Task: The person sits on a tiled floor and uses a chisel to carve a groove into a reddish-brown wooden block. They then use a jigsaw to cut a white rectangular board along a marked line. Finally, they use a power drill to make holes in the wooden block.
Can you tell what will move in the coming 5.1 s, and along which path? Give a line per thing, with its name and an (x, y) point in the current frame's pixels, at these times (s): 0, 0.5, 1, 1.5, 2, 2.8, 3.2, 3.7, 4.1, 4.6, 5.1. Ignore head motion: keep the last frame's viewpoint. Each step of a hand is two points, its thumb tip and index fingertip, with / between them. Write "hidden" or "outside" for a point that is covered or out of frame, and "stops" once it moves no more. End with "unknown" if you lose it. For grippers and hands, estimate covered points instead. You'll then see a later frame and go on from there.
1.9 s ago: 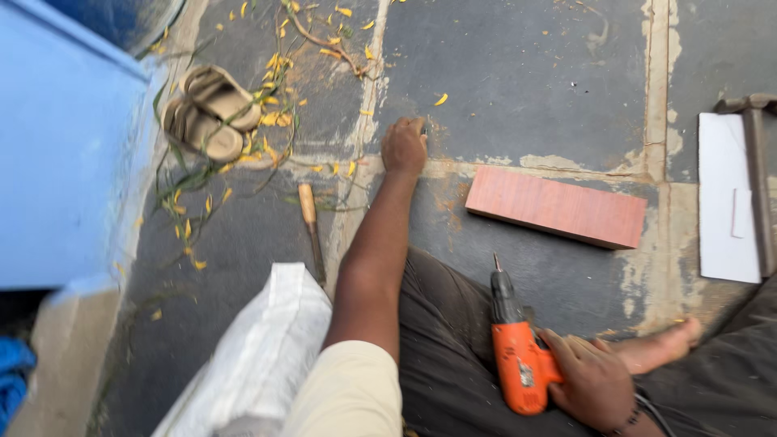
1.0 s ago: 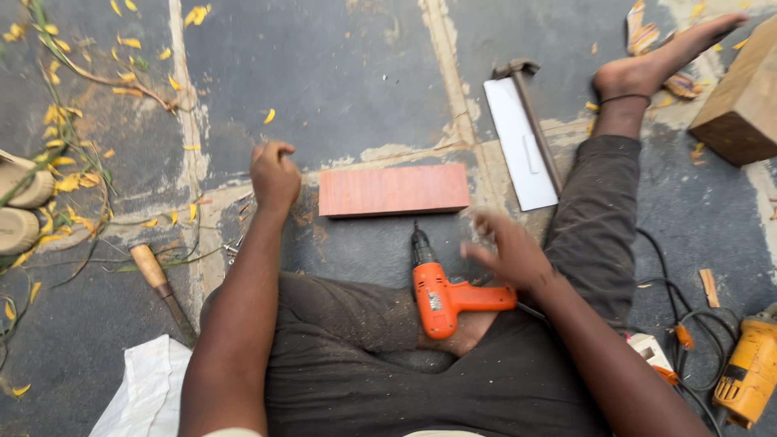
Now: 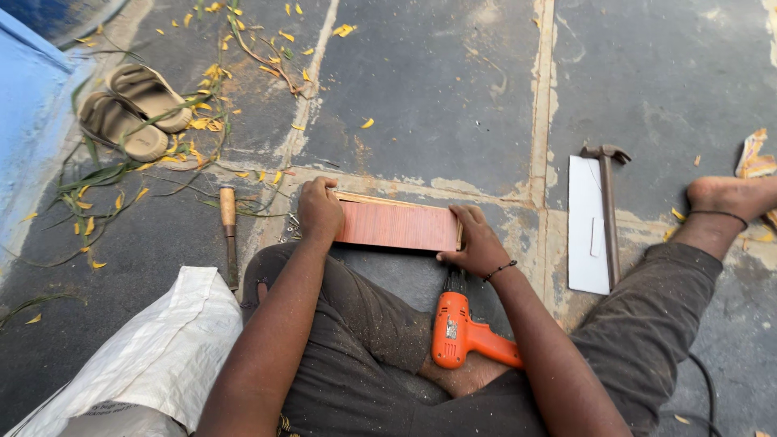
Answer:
orange power drill: (452, 325) (452, 325) (452, 325) (480, 324) (510, 300) (479, 312) (479, 316) (479, 329) (484, 329) (504, 302) (516, 274)
small metal screw: hidden hidden hidden hidden hidden (481, 248) (479, 246) (476, 245) (484, 244) (536, 226) hidden
left hand: (329, 191)/(331, 183) (342, 193)/(342, 184) (384, 202)/(385, 195) (458, 271)/(463, 271) (460, 266)/(463, 267) (488, 229)/(486, 234) (486, 231)/(481, 236) (482, 232)/(482, 237) (490, 232)/(492, 241) (477, 256)/(482, 220) (432, 251)/(448, 213)
right hand: (440, 260)/(451, 205) (444, 257)/(460, 209) (479, 298)/(486, 261) (501, 348)/(512, 316) (531, 325)/(540, 304) (501, 330)/(510, 315) (502, 328)/(506, 315) (501, 357)/(501, 315) (504, 355)/(509, 313) (510, 334)/(530, 299) (523, 304)/(543, 280)

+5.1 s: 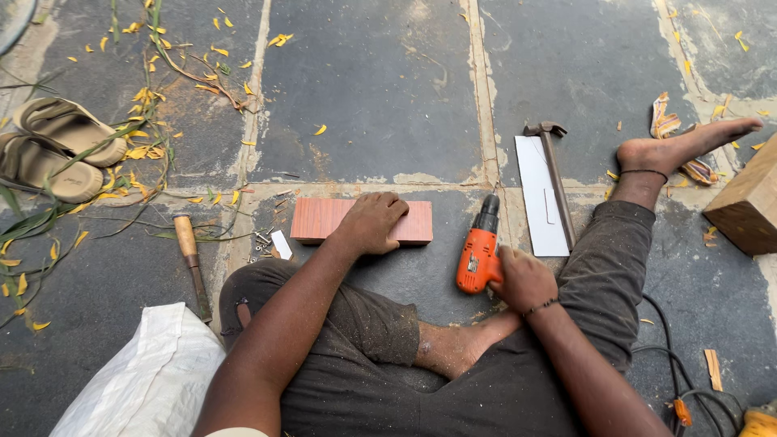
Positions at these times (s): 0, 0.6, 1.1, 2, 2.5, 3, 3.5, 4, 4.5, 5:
orange power drill: (478, 256) (471, 253) (475, 242) (475, 242) (475, 242) (475, 242) (475, 242) (475, 242) (475, 242) (465, 248)
left hand: (395, 248)/(405, 208) (397, 245)/(406, 209) (395, 241)/(404, 208) (384, 234)/(394, 202) stops
right hand: (490, 283)/(505, 257) (477, 289)/(498, 251) (429, 234)/(427, 231) (417, 234)/(419, 232) (420, 234)/(423, 234) (419, 235)/(421, 235) (421, 234)/(424, 234) (421, 233)/(423, 233) (424, 237)/(424, 232) (484, 284)/(492, 246)

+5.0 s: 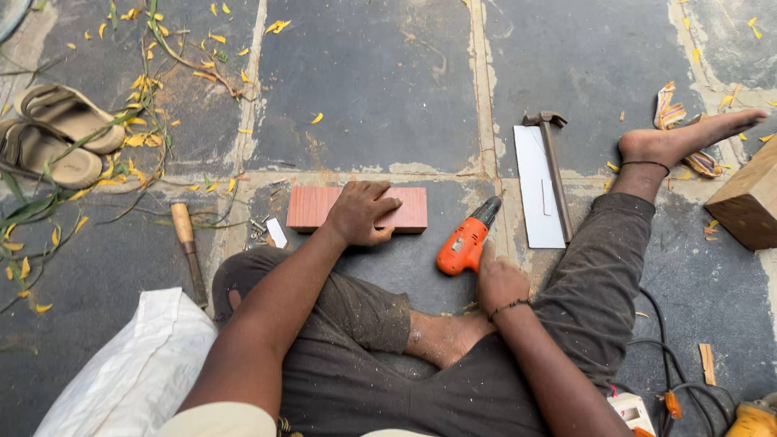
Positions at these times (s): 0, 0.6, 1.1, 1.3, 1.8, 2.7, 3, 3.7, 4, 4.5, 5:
orange power drill: (465, 242) (646, 244) (504, 223) (476, 215) (460, 211) (451, 210) (450, 207) (442, 200) (436, 198) (437, 188) (437, 186)
right hand: (482, 278)/(492, 240) (604, 280)/(598, 244) (506, 253)/(506, 234) (484, 245)/(488, 227) (473, 241)/(479, 226) (463, 238)/(471, 223) (462, 237)/(469, 220) (456, 231)/(464, 209) (453, 230)/(457, 210) (458, 221)/(458, 206) (458, 220)/(463, 206)

